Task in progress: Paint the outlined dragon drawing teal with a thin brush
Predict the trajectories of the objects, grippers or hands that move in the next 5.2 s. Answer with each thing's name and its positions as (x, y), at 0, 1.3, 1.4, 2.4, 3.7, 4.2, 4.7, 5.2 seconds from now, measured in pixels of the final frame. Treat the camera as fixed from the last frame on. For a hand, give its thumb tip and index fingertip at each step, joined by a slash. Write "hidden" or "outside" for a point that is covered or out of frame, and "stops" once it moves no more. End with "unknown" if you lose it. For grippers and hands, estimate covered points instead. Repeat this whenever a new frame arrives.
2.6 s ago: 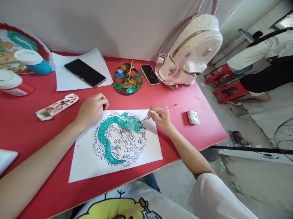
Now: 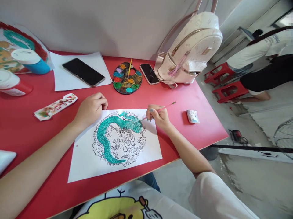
right hand: (149, 108)/(150, 122) (148, 110)/(151, 124) (148, 110)/(151, 124) (149, 112)/(152, 125) (147, 112)/(151, 126) (146, 112)/(150, 127) (145, 114)/(150, 127) (147, 110)/(150, 124)

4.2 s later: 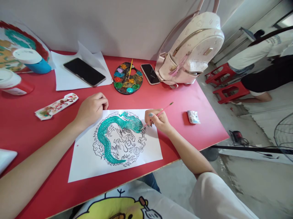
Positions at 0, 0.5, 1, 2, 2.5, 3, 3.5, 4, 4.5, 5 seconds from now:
thin pink paintbrush: (157, 115) (155, 116) (156, 114) (155, 114) (154, 116) (155, 114) (155, 114) (151, 118) (152, 116) (153, 116)
right hand: (147, 113)/(150, 127) (146, 114)/(150, 127) (148, 110)/(150, 124) (146, 110)/(147, 123) (146, 112)/(146, 125) (145, 111)/(145, 123) (146, 109)/(146, 124) (146, 112)/(145, 126) stops

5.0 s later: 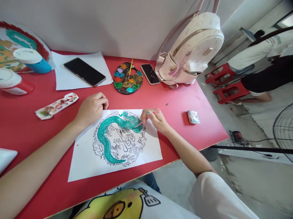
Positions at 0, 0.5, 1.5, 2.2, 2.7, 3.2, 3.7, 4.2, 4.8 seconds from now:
right hand: (145, 112)/(142, 125) (142, 116)/(139, 127) (146, 110)/(143, 124) (146, 111)/(143, 125) (147, 109)/(144, 123) (148, 107)/(145, 122) (151, 104)/(148, 120) stops

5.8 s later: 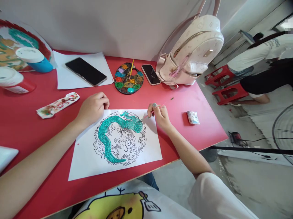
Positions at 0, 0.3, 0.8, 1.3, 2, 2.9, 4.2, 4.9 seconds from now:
thin pink paintbrush: (156, 110) (156, 110) (156, 110) (154, 114) (148, 104) (145, 105) (150, 100) (156, 111)
right hand: (153, 103)/(149, 120) (152, 104)/(149, 119) (152, 104)/(149, 119) (151, 105)/(148, 121) (147, 103)/(142, 103) (144, 106)/(136, 102) (153, 101)/(146, 104) (159, 99)/(156, 115)

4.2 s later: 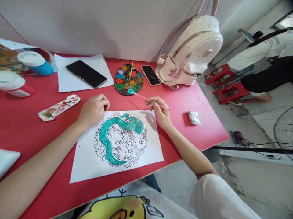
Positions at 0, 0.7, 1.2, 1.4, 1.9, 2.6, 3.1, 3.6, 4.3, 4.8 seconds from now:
thin pink paintbrush: (150, 101) (156, 112) (154, 112) (154, 111) (154, 114) (156, 111) (155, 111) (155, 112) (154, 112) (152, 113)
right hand: (153, 101)/(147, 105) (159, 100)/(157, 116) (154, 101)/(152, 116) (154, 101)/(152, 116) (152, 105)/(150, 118) (152, 104)/(151, 118) (152, 104)/(150, 117) (151, 104)/(149, 117) (151, 104)/(148, 118) (150, 106)/(146, 118)

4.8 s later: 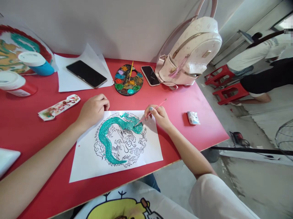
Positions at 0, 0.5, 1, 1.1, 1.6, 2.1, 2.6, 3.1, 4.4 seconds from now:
thin pink paintbrush: (151, 113) (156, 111) stops
right hand: (149, 106)/(146, 119) (152, 103)/(150, 117) (154, 104)/(150, 117) (154, 104)/(149, 117) (155, 104)/(152, 118) (155, 104)/(152, 118) (156, 103)/(152, 118) stops

